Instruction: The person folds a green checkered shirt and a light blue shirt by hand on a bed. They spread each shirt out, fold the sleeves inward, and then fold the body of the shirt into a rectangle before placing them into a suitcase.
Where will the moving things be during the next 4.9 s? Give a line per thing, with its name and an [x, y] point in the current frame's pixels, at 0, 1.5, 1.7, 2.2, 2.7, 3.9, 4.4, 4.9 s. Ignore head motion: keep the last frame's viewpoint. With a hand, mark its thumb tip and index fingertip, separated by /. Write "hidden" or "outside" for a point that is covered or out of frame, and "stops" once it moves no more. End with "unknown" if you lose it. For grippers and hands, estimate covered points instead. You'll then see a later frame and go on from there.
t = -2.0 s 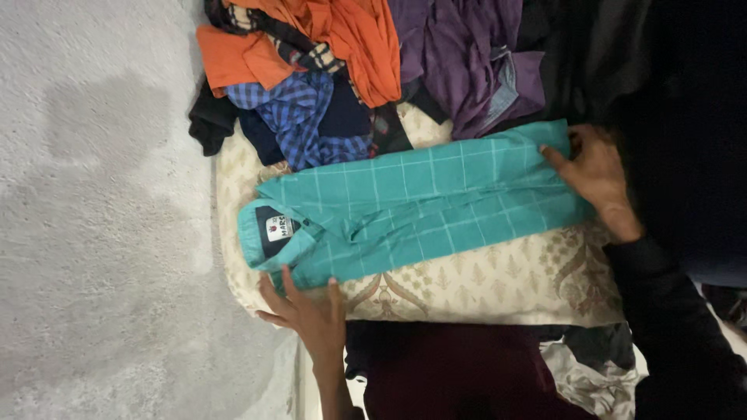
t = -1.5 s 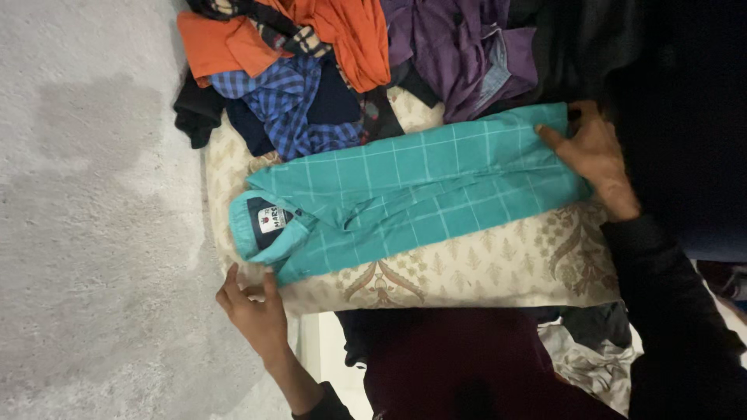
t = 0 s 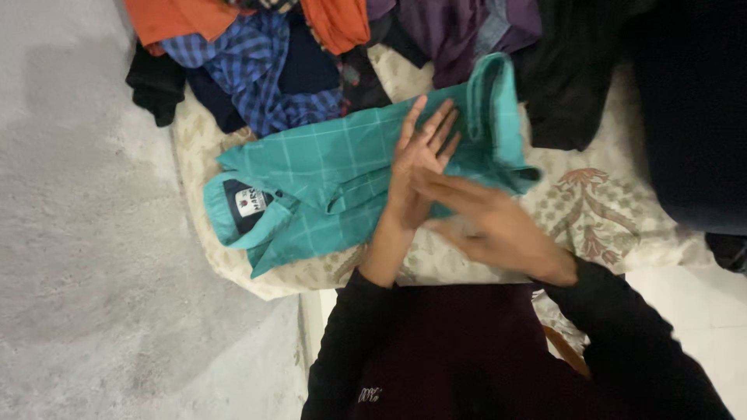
teal green checkered shirt: [368, 175] [327, 181] [328, 181] [340, 182] [355, 193] [319, 193] [302, 195] [278, 197]
left hand: [426, 130]/[425, 97] [395, 141]/[354, 86] [450, 132]/[457, 84] [474, 130]/[488, 98] [423, 134]/[458, 114] [368, 120]/[372, 110] [308, 102]/[329, 74] [369, 193]/[369, 147]
right hand: [447, 229]/[437, 192] [421, 201]/[431, 130] [423, 200]/[436, 134] [435, 225]/[468, 163] [453, 196]/[483, 163] [401, 226]/[397, 183] [366, 253]/[353, 213] [376, 232]/[382, 185]

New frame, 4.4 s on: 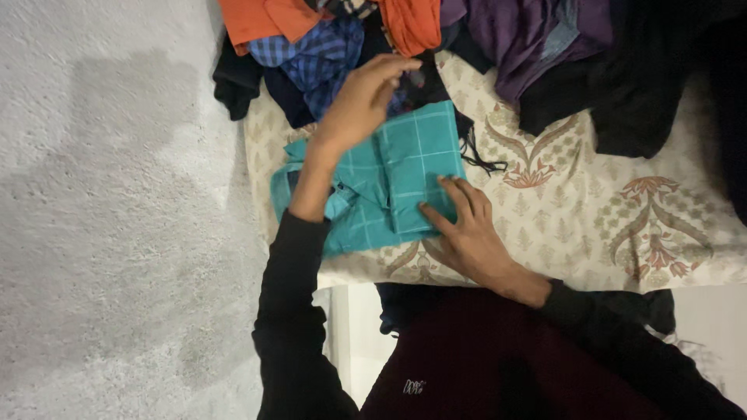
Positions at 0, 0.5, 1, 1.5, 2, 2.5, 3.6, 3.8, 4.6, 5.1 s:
teal green checkered shirt: [379, 181] [357, 180] [368, 189] [358, 189] [355, 183] [360, 180] [469, 142] [469, 142] [469, 142] [490, 152]
left hand: [395, 95]/[421, 69] [439, 188]/[447, 143] [392, 156]/[402, 97] [354, 268]/[306, 258] [344, 251]/[302, 252] [404, 224]/[333, 224] [474, 237]/[460, 197] [541, 370]/[559, 360] [512, 328]/[514, 343] [488, 248]/[484, 199]
right hand: [427, 246]/[422, 205] [443, 225]/[454, 181] [449, 176]/[465, 134] [348, 167]/[330, 130] [354, 149]/[335, 118] [389, 163]/[352, 129] [538, 261]/[550, 192] [540, 292]/[552, 232] [535, 307]/[549, 243] [530, 249]/[519, 185]

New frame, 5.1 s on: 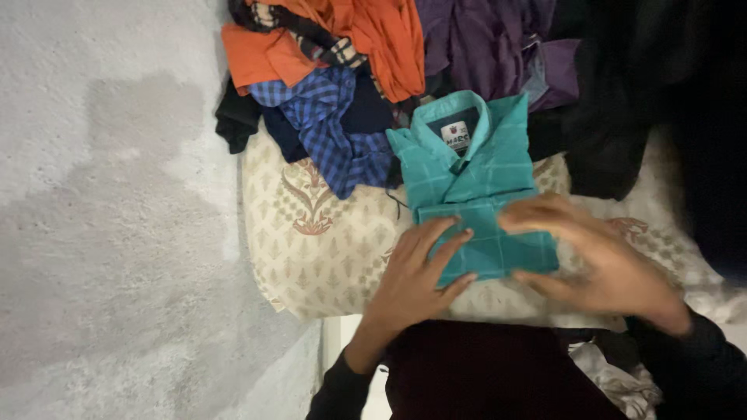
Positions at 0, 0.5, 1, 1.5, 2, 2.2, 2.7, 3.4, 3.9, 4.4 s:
teal green checkered shirt: [474, 190] [460, 181] [461, 204] [458, 192] [457, 187] [459, 181] [454, 184] [451, 174] [452, 182] [457, 195]
left hand: [474, 281]/[469, 234] [438, 272]/[445, 245] [416, 228]/[401, 204] [406, 207]/[389, 183] [403, 193]/[386, 176] [405, 189]/[375, 164] [466, 206]/[448, 156] [399, 213]/[365, 181] [410, 203]/[381, 181] [416, 207]/[392, 190]
right hand: [513, 282]/[501, 222] [529, 262]/[514, 232] [510, 252]/[502, 228] [508, 197]/[505, 185] [511, 176]/[513, 174] [510, 171]/[524, 156] [464, 195]/[459, 153] [518, 192]/[537, 169] [501, 185]/[507, 169] [499, 180]/[510, 157]

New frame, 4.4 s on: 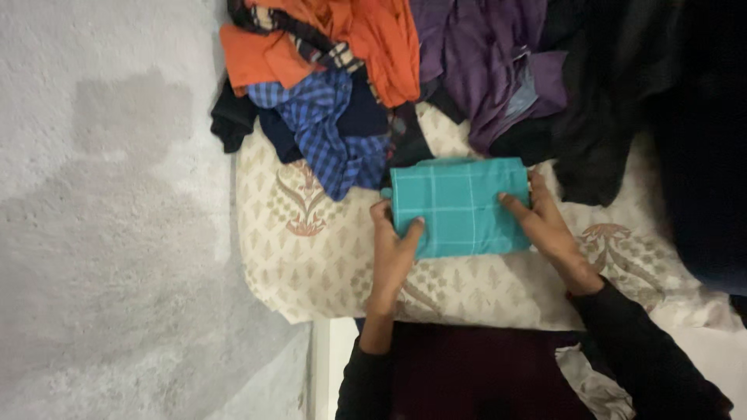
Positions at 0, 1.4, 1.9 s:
teal green checkered shirt: [460, 208] outside outside
left hand: [419, 219]/[396, 201] outside outside

